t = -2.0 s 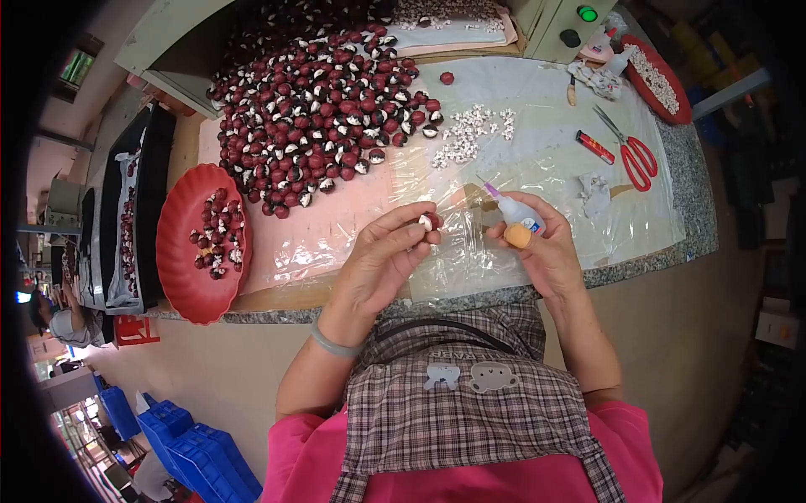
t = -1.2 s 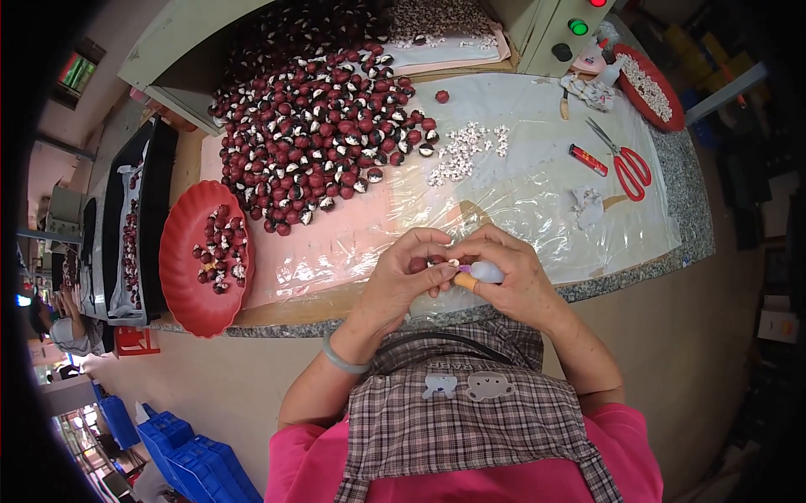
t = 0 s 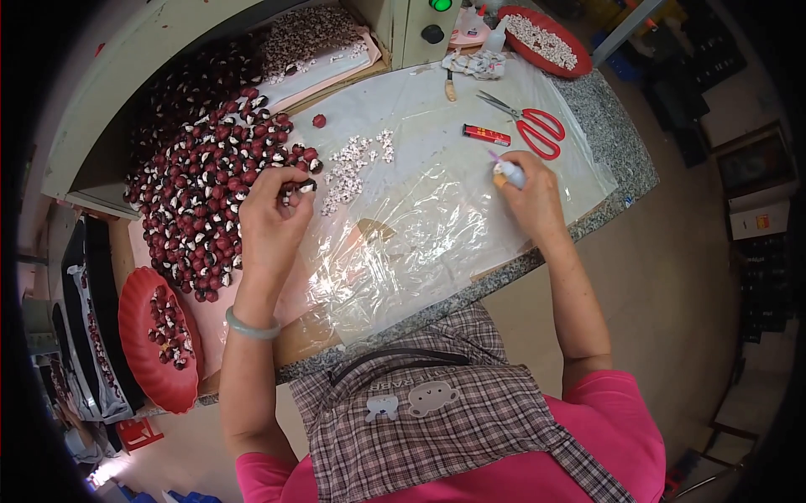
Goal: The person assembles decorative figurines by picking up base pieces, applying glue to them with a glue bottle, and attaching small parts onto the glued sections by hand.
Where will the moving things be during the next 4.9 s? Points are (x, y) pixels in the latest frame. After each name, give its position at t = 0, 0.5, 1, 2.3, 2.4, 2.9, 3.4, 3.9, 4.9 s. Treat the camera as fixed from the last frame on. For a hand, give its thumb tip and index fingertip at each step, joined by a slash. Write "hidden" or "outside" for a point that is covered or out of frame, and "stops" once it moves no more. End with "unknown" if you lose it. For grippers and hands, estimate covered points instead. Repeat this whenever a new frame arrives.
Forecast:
glue bottle with purple nozzle: (511, 172) (495, 182) (487, 219) (423, 274) (423, 274) (424, 272) (423, 186) (375, 175) (399, 279)
maroon, black and white figurine base: (442, 203) (465, 176) stops
maroon, black and white figurine base: (306, 187) (328, 265) (349, 289) (354, 296) (354, 296) (350, 294) (329, 293) (327, 292) (345, 295)
left hand: (303, 198)/(300, 179) (324, 270)/(327, 248) (351, 299)/(357, 266) (352, 301)/(358, 276) (353, 301)/(359, 276) (348, 298)/(358, 274) (328, 299)/(333, 274) (326, 297)/(333, 274) (352, 300)/(350, 277)
right hand: (505, 178)/(507, 163) (480, 194)/(479, 170) (478, 223)/(474, 201) (415, 284)/(413, 234) (415, 284)/(412, 235) (415, 284)/(414, 238) (396, 208)/(393, 187) (370, 183)/(372, 166) (366, 290)/(375, 283)

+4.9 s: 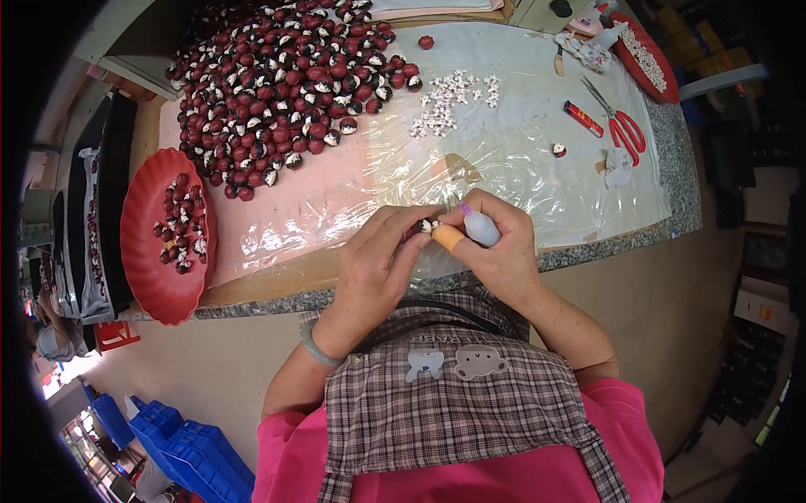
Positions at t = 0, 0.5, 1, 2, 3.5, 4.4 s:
glue bottle with purple nozzle: (480, 226) (476, 216) (502, 211) (496, 213) (499, 229) (498, 148)
maroon, black and white figurine base: hidden hidden hidden (368, 208) (411, 227) (392, 218)
left hand: (423, 235)/(430, 208) (410, 233)/(413, 209) (207, 201)/(205, 173) (359, 211)/(366, 186) (403, 233)/(410, 209) (384, 227)/(391, 200)
right hand: (440, 229)/(450, 223) (440, 225)/(436, 211) (466, 219)/(462, 204) (490, 217)/(482, 196) (483, 240)/(503, 182) (481, 159)/(484, 138)

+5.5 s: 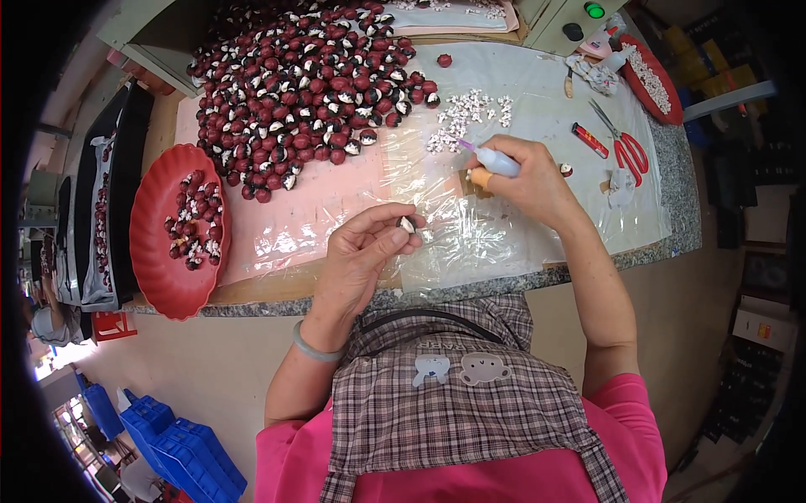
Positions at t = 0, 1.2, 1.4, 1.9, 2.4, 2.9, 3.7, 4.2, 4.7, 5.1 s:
glue bottle with purple nozzle: (496, 161) (496, 228) (499, 230) (501, 231) (515, 217) (529, 217) (518, 234) (539, 219) (535, 132) (513, 145)
maroon, black and white figurine base: (408, 224) (365, 214) hidden hidden hidden hidden hidden hidden hidden hidden
maroon, black and white figurine base: hidden hidden hidden (356, 165) (412, 218) (427, 227) (430, 234) (423, 228) stops
left hand: (403, 231)/(411, 207) (376, 226)/(374, 193) (327, 168)/(328, 148) (354, 169)/(357, 145) (404, 221)/(415, 200) (416, 233)/(426, 209) (423, 238)/(433, 216) (416, 233)/(428, 211) stops
right hand: (480, 176)/(478, 170) (457, 235)/(450, 211) (463, 235)/(458, 219) (475, 239)/(477, 212) (508, 222)/(510, 196) (525, 222)/(531, 177) (505, 245)/(522, 196) (530, 227)/(542, 193) (516, 143)/(520, 126) (507, 154)/(504, 138)

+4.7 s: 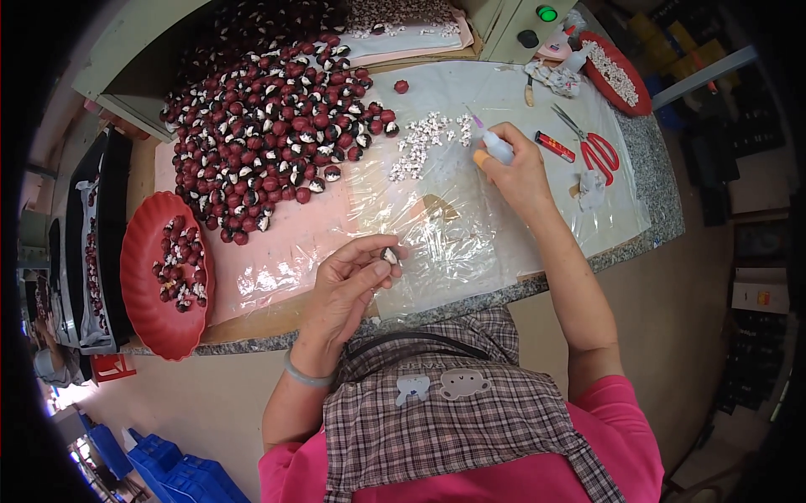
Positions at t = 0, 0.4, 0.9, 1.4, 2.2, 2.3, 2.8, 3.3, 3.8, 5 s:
glue bottle with purple nozzle: (497, 147) (476, 163) (486, 204) (462, 260) (473, 247) (473, 248) (475, 252) (475, 235) (493, 234) (481, 257)
maroon, black and white figurine base: (390, 255) (390, 255) (396, 254) (403, 262) (315, 243) hidden hidden hidden hidden hidden
maroon, black and white figurine base: (317, 185) (317, 185) (317, 185) (317, 185) (317, 185) (317, 185) (319, 186) (359, 237) (398, 261) (401, 263)
small white part: hidden hidden (445, 221) (416, 262) hidden hidden hidden hidden hidden hidden
left hand: (385, 265)/(392, 239) (385, 266)/(393, 239) (390, 260)/(403, 238) (404, 272)/(412, 247) (321, 242)/(327, 224) (305, 215)/(304, 204) (323, 194)/(316, 185) (356, 239)/(364, 221) (388, 262)/(398, 244) (393, 263)/(406, 247)
right hand: (479, 161)/(482, 143) (471, 173)/(467, 158) (454, 222)/(447, 213) (430, 265)/(431, 259) (438, 259)/(430, 239) (440, 259)/(435, 243) (440, 259)/(440, 244) (467, 248)/(464, 221) (488, 239)/(488, 206) (467, 266)/(480, 215)

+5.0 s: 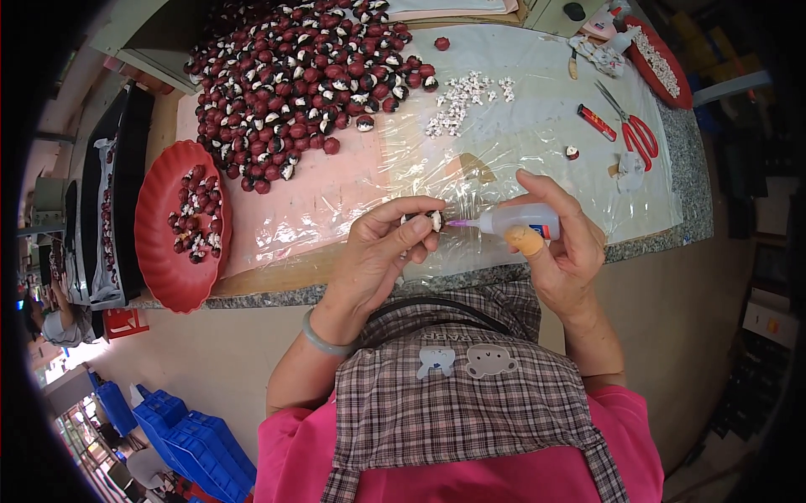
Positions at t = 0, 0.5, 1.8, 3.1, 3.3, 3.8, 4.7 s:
glue bottle with purple nozzle: (520, 221) (517, 162) (495, 187) (503, 216) (508, 220) (510, 221) (524, 223)
maroon, black and white figurine base: (433, 220) (407, 213) (414, 217) hidden hidden hidden hidden
maroon, black and white figurine base: hidden hidden hidden hidden hidden (299, 179) (422, 228)
left hand: (424, 219)/(438, 205) (397, 218)/(408, 193) (411, 221)/(421, 198) (192, 214)/(186, 191) (238, 195)/(238, 168) (303, 194)/(302, 168) (416, 233)/(422, 210)
right hand: (505, 229)/(522, 176) (510, 174)/(517, 143) (459, 209)/(453, 198) (460, 222)/(454, 201) (471, 224)/(465, 208) (476, 232)/(478, 204) (510, 233)/(525, 180)

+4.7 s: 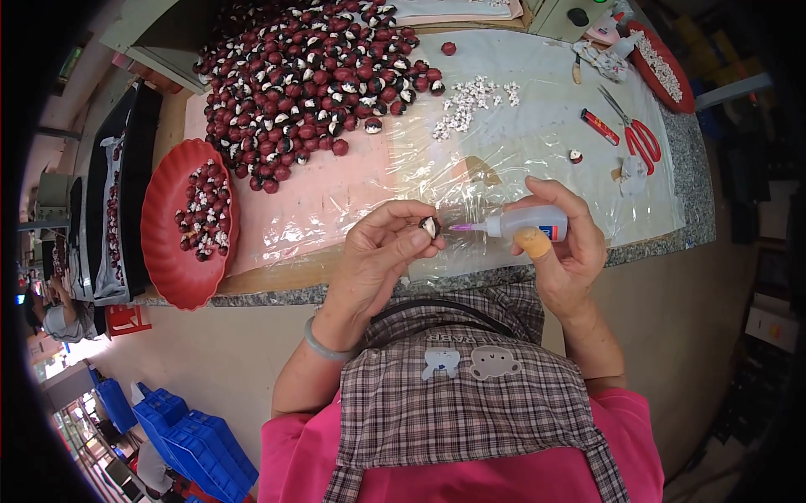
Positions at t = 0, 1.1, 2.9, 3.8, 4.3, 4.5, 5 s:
glue bottle with purple nozzle: (529, 224) (555, 172) (501, 116) (491, 222) (487, 236) (488, 224) (512, 223)
left hand: (423, 232)/(430, 210) (416, 230)/(424, 205) (416, 228)/(429, 204) (435, 237)/(439, 211) (440, 246)/(442, 221) (432, 234)/(438, 208) (368, 135)/(387, 117)
right hand: (515, 233)/(530, 182) (543, 184)/(553, 144) (506, 123)/(501, 104) (460, 231)/(459, 222) (455, 241)/(459, 233) (456, 234)/(458, 223) (481, 231)/(478, 213)

